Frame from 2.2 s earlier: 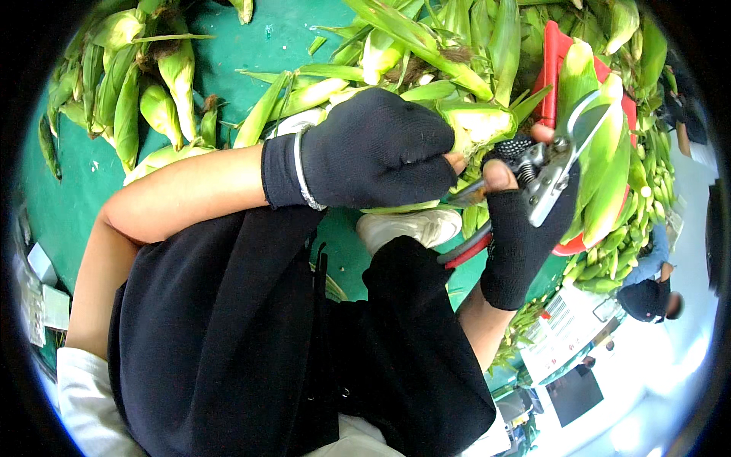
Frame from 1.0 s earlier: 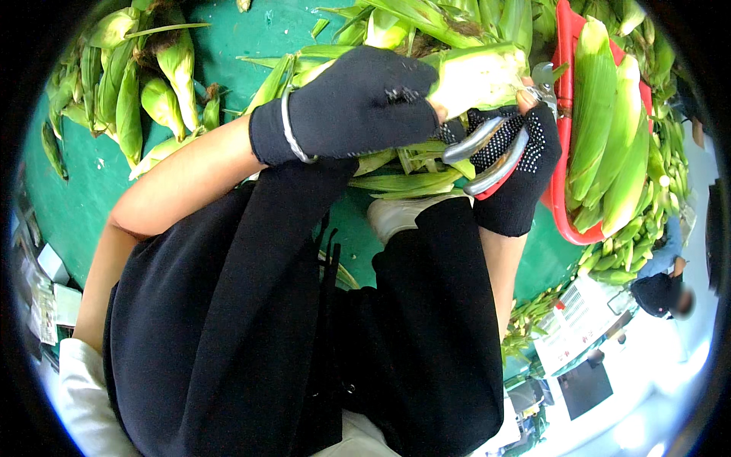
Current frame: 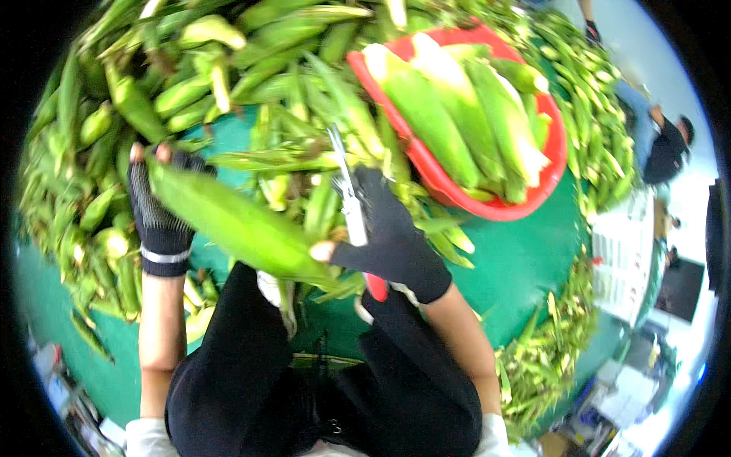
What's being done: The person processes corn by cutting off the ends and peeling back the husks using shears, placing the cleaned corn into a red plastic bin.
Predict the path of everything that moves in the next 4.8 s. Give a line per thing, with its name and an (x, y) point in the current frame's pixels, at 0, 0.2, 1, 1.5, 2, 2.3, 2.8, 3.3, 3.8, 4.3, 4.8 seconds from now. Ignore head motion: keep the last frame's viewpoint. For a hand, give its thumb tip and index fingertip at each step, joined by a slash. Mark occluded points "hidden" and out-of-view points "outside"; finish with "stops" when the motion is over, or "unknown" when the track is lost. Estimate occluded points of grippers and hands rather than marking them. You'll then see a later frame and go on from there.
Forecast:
red-handled pruning shears: (353, 211) (355, 227) (563, 192) (343, 260) (321, 252) (334, 239) (326, 249) (363, 234) (365, 203) (353, 231) (361, 231)
green ear of corn: (240, 223) (262, 191) (550, 142) stops
green ear of corn: hidden hidden outside (121, 119) (209, 207) (183, 207) (269, 230) (233, 209) (314, 236) (319, 207) (323, 199)
left hand: (146, 152)/(172, 166) (159, 90)/(201, 90) outside (81, 132)/(100, 113) (184, 211)/(195, 199) (143, 200)/(178, 180) (258, 228)/(261, 233) (227, 163)/(239, 169) (315, 253)/(315, 206) (263, 185)/(267, 185) (305, 213)/(303, 232)
right hand: (321, 258)/(339, 194) (342, 263)/(336, 204) (547, 197)/(577, 174) (336, 290)/(314, 236) (306, 254)/(303, 231) (325, 259)/(318, 225) (322, 265)/(310, 224) (345, 257)/(346, 209) (347, 219)/(360, 180) (324, 251)/(348, 199) (325, 257)/(345, 204)

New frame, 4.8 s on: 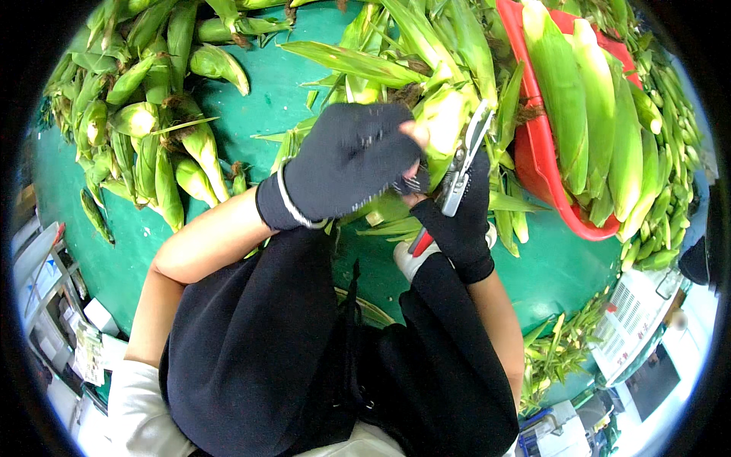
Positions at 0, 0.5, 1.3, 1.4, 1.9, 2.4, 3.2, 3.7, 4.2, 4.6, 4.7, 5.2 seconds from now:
red-handled pruning shears: (456, 183) (455, 187) (487, 147) (487, 138) (590, 339) (651, 356) (468, 220) (443, 222) (467, 202) (424, 207) (413, 206) (455, 188)
green ear of corn: (436, 131) (420, 151) (482, 197) (481, 188) (606, 278) (669, 343) hidden hidden hidden hidden hidden hidden
green ear of corn: hidden hidden hidden hidden hidden hidden (357, 90) (346, 139) (300, 167) (347, 128) (349, 119) (347, 144)
left hand: (426, 143)/(406, 163) (411, 129)/(383, 143) (447, 160)/(414, 180) (439, 143)/(414, 173) (209, 53)/(212, 40) (349, 88)/(356, 70) (252, 183)/(252, 169) (213, 189)/(219, 142) (161, 186)/(171, 134) (262, 44)/(330, 51) (323, 50)/(358, 62) (393, 125)/(390, 112)
right hand: (402, 196)/(449, 145) (400, 210)/(453, 150) (452, 205)/(443, 160) (441, 205)/(441, 154) (450, 229)/(464, 201) (656, 365)/(663, 348) (448, 237)/(455, 192) (439, 241)/(426, 205) (461, 204)/(444, 181) (398, 231)/(408, 176) (394, 232)/(407, 177) (431, 203)/(442, 156)

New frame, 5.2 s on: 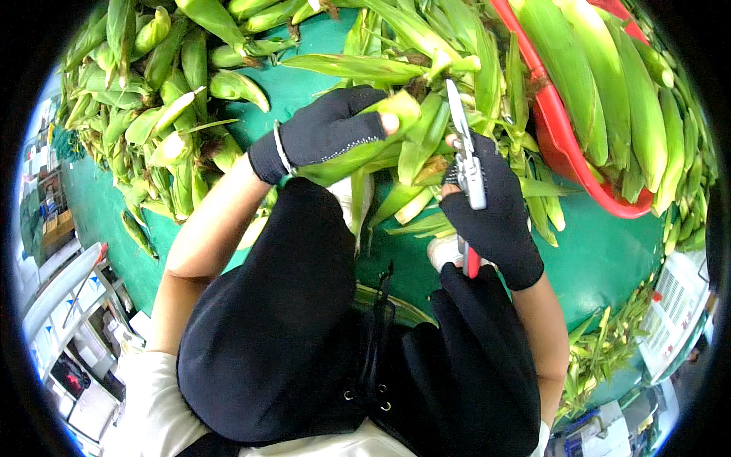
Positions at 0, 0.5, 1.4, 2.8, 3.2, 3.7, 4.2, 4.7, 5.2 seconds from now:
red-handled pruning shears: (469, 174) (460, 180) (627, 200) (416, 212) (406, 175) (467, 170) (418, 170) (419, 175) (429, 164)
green ear of corn: (354, 143) (421, 138) (602, 133) hidden hidden hidden hidden hidden hidden
green ear of corn: hidden hidden hidden (263, 93) (262, 119) (277, 131) (342, 122) (362, 136) (382, 128)
left hand: (391, 118)/(394, 108) (382, 90)/(369, 141) (211, 75)/(231, 76) (217, 84)/(228, 70) (229, 126)/(234, 86) (176, 125)/(225, 97) (358, 112)/(350, 94) (344, 88)/(372, 95) (377, 98)/(391, 76)
right hand: (447, 192)/(452, 143) (421, 191)/(461, 151) (575, 181)/(629, 139) (412, 241)/(402, 188) (402, 174)/(392, 166) (454, 184)/(442, 150) (408, 196)/(417, 128) (404, 196)/(416, 128) (420, 182)/(446, 127)

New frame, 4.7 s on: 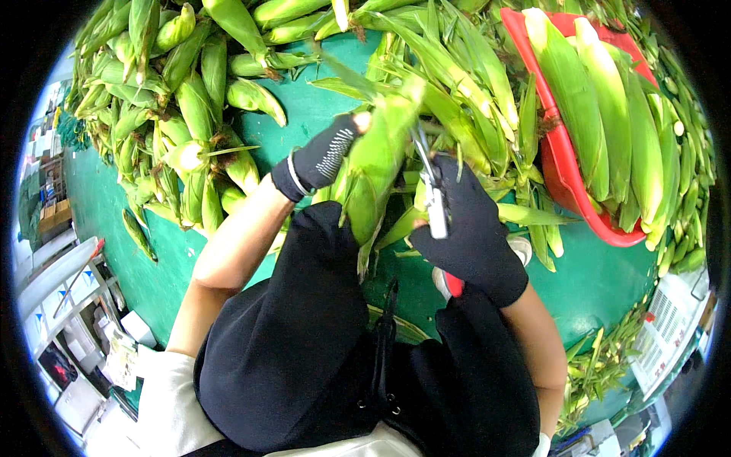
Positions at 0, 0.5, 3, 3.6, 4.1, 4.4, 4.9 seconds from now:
red-handled pruning shears: (435, 206) (443, 194) (447, 207) (701, 224) (693, 195) (684, 221) (664, 181)
green ear of corn: (375, 160) (395, 153) (367, 151) (674, 141) (647, 87) stops
left hand: (369, 116)/(392, 124) (399, 128)/(411, 107) (298, 66)/(326, 62) (464, 35)/(472, 44) (503, 42)/(507, 84) (482, 59)/(491, 97) (464, 141)/(427, 134)
right hand: (420, 224)/(435, 161) (433, 211)/(460, 160) (426, 222)/(427, 188) (699, 207)/(697, 194) (685, 198)/(691, 180) (679, 221)/(681, 206) (664, 186)/(659, 172)

